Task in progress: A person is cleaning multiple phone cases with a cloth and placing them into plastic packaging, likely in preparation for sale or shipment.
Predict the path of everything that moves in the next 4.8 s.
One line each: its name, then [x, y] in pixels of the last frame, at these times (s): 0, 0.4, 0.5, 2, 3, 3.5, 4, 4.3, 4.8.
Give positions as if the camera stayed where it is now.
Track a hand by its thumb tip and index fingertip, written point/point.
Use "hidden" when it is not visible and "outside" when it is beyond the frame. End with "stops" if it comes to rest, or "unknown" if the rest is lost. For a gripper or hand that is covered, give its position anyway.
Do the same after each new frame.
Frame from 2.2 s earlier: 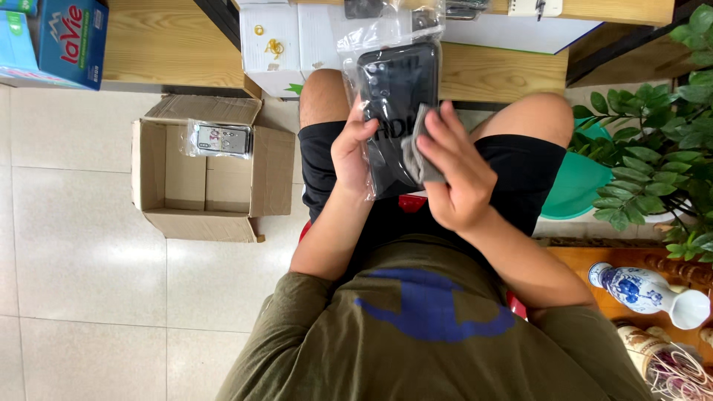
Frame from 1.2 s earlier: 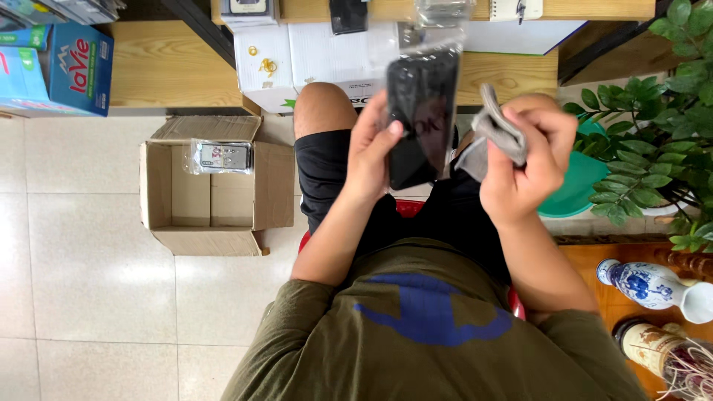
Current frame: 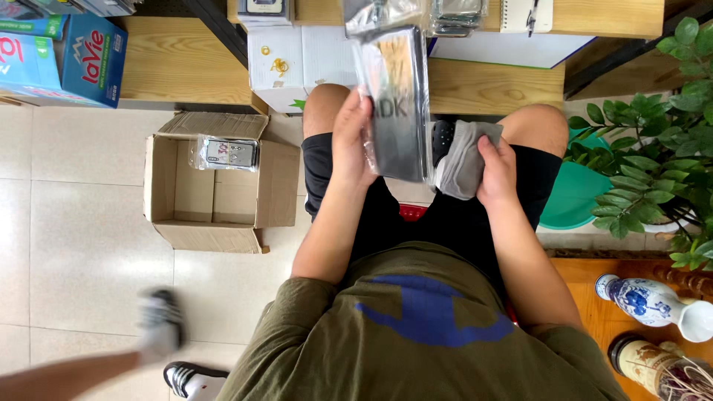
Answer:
black phone case in clear HDK bag: [396, 102] [390, 132] [393, 134] [488, 94] [434, 124] [430, 131] [445, 140] [441, 128] [438, 45]
gray cleaning cloth: [463, 159] [457, 160] [457, 160] [452, 165] [447, 175] [492, 134] [457, 124] [438, 169] [474, 134]
left hand: [370, 97]/[380, 79] [382, 97]/[433, 85] [383, 102]/[442, 86] [436, 127]/[438, 113] [412, 107]/[419, 114] [399, 124]/[420, 104] [390, 119]/[431, 117] [401, 119]/[445, 108] [409, 38]/[419, 41]
right hand: [482, 135]/[475, 131] [470, 137]/[465, 130] [468, 135]/[465, 131] [451, 144]/[448, 140] [450, 148]/[447, 145] [504, 117]/[504, 113] [415, 151]/[410, 115] [408, 200]/[392, 169] [490, 108]/[489, 90]

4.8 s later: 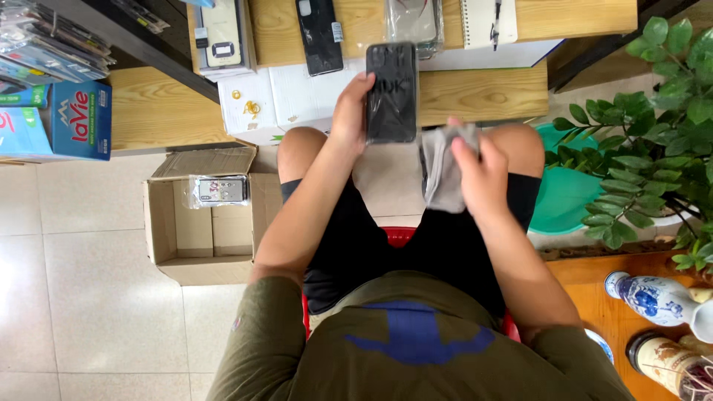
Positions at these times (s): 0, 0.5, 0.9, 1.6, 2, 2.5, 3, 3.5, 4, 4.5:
black phone case in clear HDK bag: [391, 91] outside outside outside stops
gray cleaning cloth: [446, 167] [448, 56] [433, 54] [465, 46] [468, 48] [444, 74] [447, 63] [450, 51] [441, 55] [434, 49]
black phone case in clear bag with green logo: [320, 33] [320, 33] [320, 33] [323, 37] [349, 83] [395, 73] [383, 66] [379, 63] [384, 66] [372, 80]
left hand: [371, 75]/[381, 77] [400, 15]/outside [392, 14]/outside [321, 60]/[308, 65] [343, 115]/[345, 96] [387, 93]/[389, 82] [380, 82]/[379, 78] [371, 107]/[384, 82] [345, 88]/[375, 67] [345, 79]/[390, 52]
right hand: [457, 141]/[456, 121] [456, 23]/[451, 33] [441, 25]/[443, 40] [485, 12]/[477, 14] [495, 14]/[482, 17] [445, 56]/[443, 44] [398, 86]/[402, 81] [443, 45]/[447, 43] [434, 44]/[438, 44] [424, 38]/[426, 39]

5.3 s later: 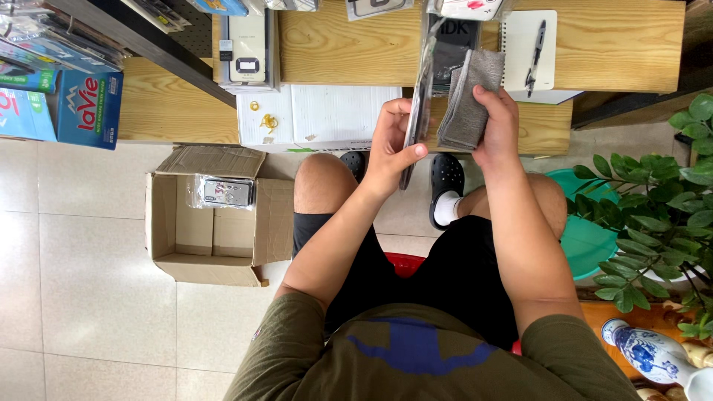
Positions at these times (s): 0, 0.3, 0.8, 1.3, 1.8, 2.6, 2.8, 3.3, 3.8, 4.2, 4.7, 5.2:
gray cleaning cloth: [468, 100] [475, 99] [476, 101] [482, 95] [464, 101] [470, 99] [478, 98] [429, 89] [385, 120] [357, 189] [444, 77] [421, 93]
black phone case in clear bag with green logo: [418, 117] [422, 125] [419, 136] [430, 132] [413, 134] [398, 118] [399, 119] [414, 142] [402, 126] [380, 108] [412, 141] [408, 158]
left hand: [425, 149]/[409, 111] [412, 165]/[421, 121] [396, 166]/[425, 107] [397, 131]/[421, 112] [396, 118]/[414, 123] [385, 114]/[393, 108] [387, 111]/[392, 92] [411, 131]/[422, 124] [369, 115]/[405, 104] [343, 97]/[401, 89] [391, 124]/[427, 119] [393, 130]/[430, 121]
right hand: [473, 86]/[475, 84] [465, 87]/[466, 85] [466, 91]/[468, 91] [470, 90]/[472, 91] [469, 87]/[471, 85] [472, 87]/[475, 85] [483, 89]/[488, 89] [442, 95]/[440, 78] [382, 150]/[384, 105] [367, 190]/[353, 177] [459, 99]/[453, 84] [416, 129]/[417, 81]

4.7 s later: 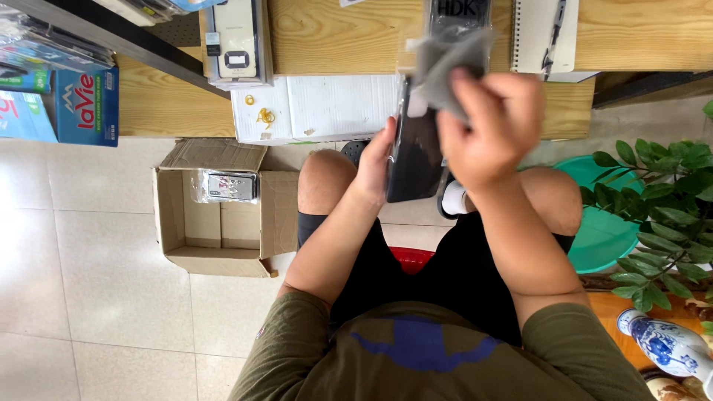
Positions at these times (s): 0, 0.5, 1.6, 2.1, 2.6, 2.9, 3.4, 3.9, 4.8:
gray cleaning cloth: [448, 69] [421, 88] [408, 133] [389, 150] [413, 151] [460, 125] [455, 164] [493, 174] [413, 146]
black phone case in clear bag with green logo: [416, 136] [411, 155] [403, 132] [395, 126] [408, 130] [430, 148] [420, 151] [420, 150] [433, 150]
left hand: [392, 118]/[431, 112] [394, 125]/[435, 113] [365, 120]/[411, 113] [358, 125]/[407, 116] [386, 136]/[437, 83] [403, 169]/[436, 128] [394, 161]/[413, 143] [400, 161]/[445, 99] [376, 126]/[453, 117]
right hand: [466, 93]/[458, 77] [416, 129]/[417, 74] [374, 177]/[358, 146] [376, 176]/[357, 162] [414, 181]/[407, 152] [459, 150]/[462, 119] [452, 195]/[464, 166] [508, 193]/[525, 164] [414, 172]/[401, 151]

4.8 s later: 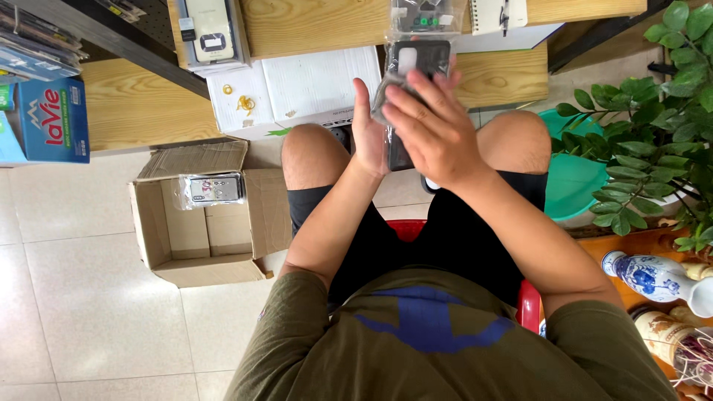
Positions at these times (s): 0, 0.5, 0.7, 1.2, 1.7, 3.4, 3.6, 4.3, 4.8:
gray cleaning cloth: [396, 98] [398, 151] [395, 149] [413, 149] [480, 123] [413, 111] [445, 90] [442, 84] [428, 92]
black phone case in clear bag with green logo: [414, 100] [401, 92] [401, 98] [403, 98] [433, 119] [443, 118] [432, 133] [425, 139] [423, 135]
left hand: [359, 85]/[428, 67] [385, 89]/[419, 48] [389, 89]/[417, 54] [388, 91]/[421, 55] [424, 139]/[429, 56] [439, 103]/[414, 91] [434, 147]/[449, 114] [428, 144]/[437, 98] [430, 144]/[450, 124]
right hand: [400, 122]/[385, 106] [409, 167]/[391, 167] [406, 168]/[388, 166] [419, 166]/[407, 167] [484, 132]/[488, 114] [425, 142]/[410, 113] [455, 118]/[446, 88] [440, 110]/[439, 87] [432, 111]/[418, 96]

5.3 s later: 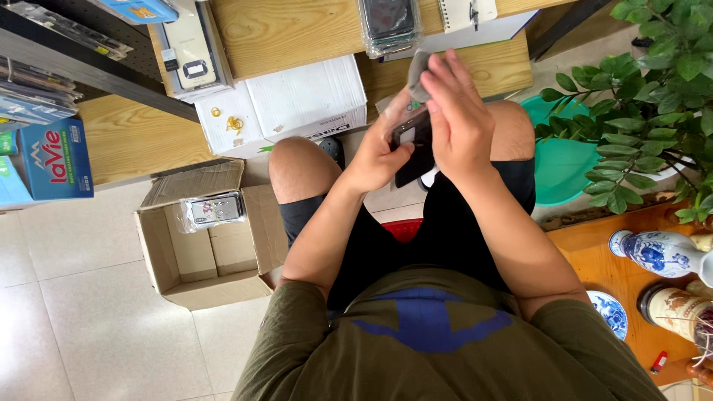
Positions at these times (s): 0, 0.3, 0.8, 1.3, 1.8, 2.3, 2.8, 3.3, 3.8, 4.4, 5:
gray cleaning cloth: [420, 76] [449, 101] [388, 95] [455, 104] [408, 124] [425, 129] [428, 151] [438, 104] [372, 140] [394, 102] [398, 81]
black phone case in clear bag with green logo: [412, 143] [414, 143] [409, 156] [397, 128] [374, 118] [396, 128] [392, 93] [392, 105] [396, 108] [392, 108] [410, 123]
left hand: [408, 145]/[413, 88] [407, 140]/[406, 74] [414, 147]/[420, 103] [388, 115]/[374, 57] [359, 105]/[344, 67] [387, 113]/[373, 77] [383, 96]/[350, 69] [356, 104]/[415, 65] [360, 106]/[414, 78] [353, 109]/[404, 84] [380, 108]/[420, 102]
right hand: [433, 97]/[423, 75] [468, 84]/[468, 54] [393, 115]/[382, 99] [476, 88]/[476, 59] [413, 138]/[412, 115] [422, 121]/[422, 95] [422, 138]/[427, 115] [441, 135]/[442, 111] [378, 162]/[357, 150] [400, 139]/[390, 114] [401, 108]/[385, 80]

